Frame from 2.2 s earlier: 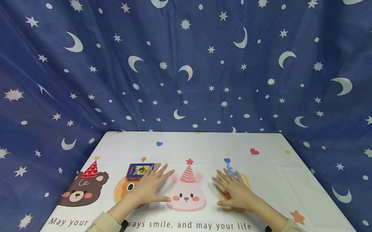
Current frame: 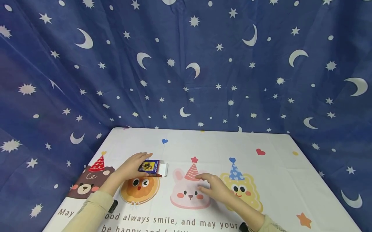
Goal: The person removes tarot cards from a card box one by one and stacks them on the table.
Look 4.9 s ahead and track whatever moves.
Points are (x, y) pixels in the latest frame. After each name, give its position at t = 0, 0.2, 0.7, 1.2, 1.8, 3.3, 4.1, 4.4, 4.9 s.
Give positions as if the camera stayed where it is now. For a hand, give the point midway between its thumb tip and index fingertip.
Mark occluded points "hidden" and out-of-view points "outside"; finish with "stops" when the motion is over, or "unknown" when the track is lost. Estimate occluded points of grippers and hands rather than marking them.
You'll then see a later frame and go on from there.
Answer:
blue tarot card box: (147, 168) (147, 168) (148, 167) (151, 167) (159, 172) (170, 174) (171, 174) (171, 174) (167, 174)
left hand: (150, 165) (151, 165) (151, 169) (154, 168) (162, 172) (174, 174) unknown
right hand: (196, 182) (194, 183) (193, 184) (192, 183) (192, 174) (185, 172) (185, 176) (183, 176) (187, 175)

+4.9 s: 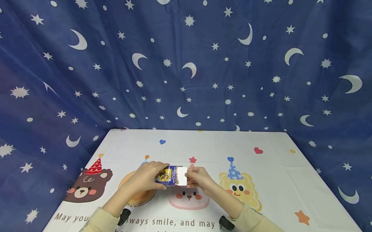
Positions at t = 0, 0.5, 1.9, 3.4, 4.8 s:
blue tarot card box: (164, 175) (159, 173) (154, 173) (156, 175) (155, 177)
yellow tarot card with red and grey figure: (181, 176) (179, 173) (195, 182) (200, 176) (200, 176)
left hand: (167, 176) (162, 174) (157, 174) (159, 175) (158, 177)
right hand: (184, 176) (189, 174) (200, 170) stops

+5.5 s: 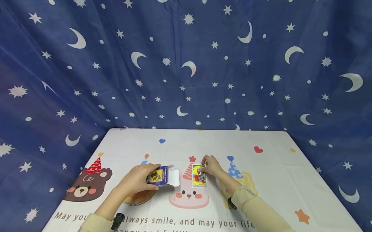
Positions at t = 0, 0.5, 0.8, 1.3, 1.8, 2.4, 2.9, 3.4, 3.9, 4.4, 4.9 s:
blue tarot card box: (156, 175) (156, 175) (157, 174) (162, 170) (165, 170) (169, 172) (169, 171) (168, 173) (165, 173) (161, 172) (156, 172)
left hand: (159, 176) (159, 176) (160, 175) (165, 171) (168, 171) (171, 173) (172, 172) (171, 173) (169, 173) (165, 172) (159, 173)
right hand: (201, 168) (200, 167) (202, 163) (196, 162) (188, 168) (182, 171) (182, 173) (183, 175) (185, 174) (192, 169) (194, 168)

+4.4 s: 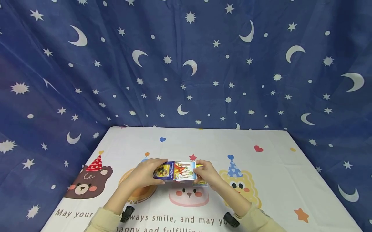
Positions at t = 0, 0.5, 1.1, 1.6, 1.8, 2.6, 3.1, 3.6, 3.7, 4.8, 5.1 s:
blue tarot card box: (162, 170) (157, 171) (155, 172) (157, 171) (156, 171) (159, 173) stops
tarot card with red-robed figure and wands: (184, 171) (185, 171) (192, 173) (197, 169) (198, 172) (207, 179) (202, 176) stops
left hand: (165, 171) (160, 172) (158, 172) (160, 172) (160, 172) (162, 173) stops
right hand: (192, 168) (195, 167) (197, 163) (202, 161) (203, 161) (207, 165) (202, 164) (201, 163) (201, 164) (202, 164) (208, 161)

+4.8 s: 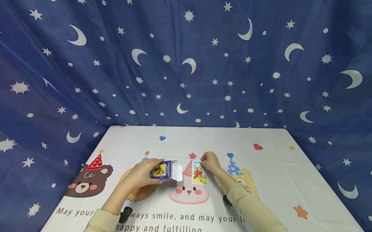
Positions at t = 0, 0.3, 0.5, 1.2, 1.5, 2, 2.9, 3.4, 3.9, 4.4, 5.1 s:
blue tarot card box: (159, 169) (159, 169) (160, 170) (161, 170) (162, 170) (164, 168) (166, 167) (167, 167) stops
right hand: (201, 162) (207, 160) (208, 161) (206, 161) (206, 161) (203, 160) (191, 163) (185, 165) (183, 168) (184, 169) (185, 170)

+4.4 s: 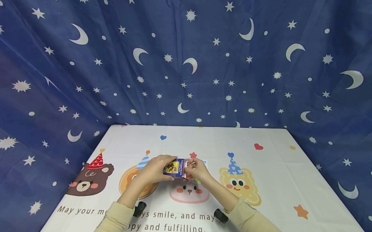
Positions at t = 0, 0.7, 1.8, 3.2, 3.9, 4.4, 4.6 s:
blue tarot card box: (172, 167) (170, 167) (165, 162) (159, 163) stops
tarot card with red-caped figure on white: hidden (185, 168) (184, 163) (196, 165) (203, 168) stops
left hand: (175, 168) (173, 167) (168, 163) (163, 164) (162, 165) stops
right hand: (185, 168) (186, 169) (189, 165) (201, 154) (206, 156) (208, 159) (207, 160)

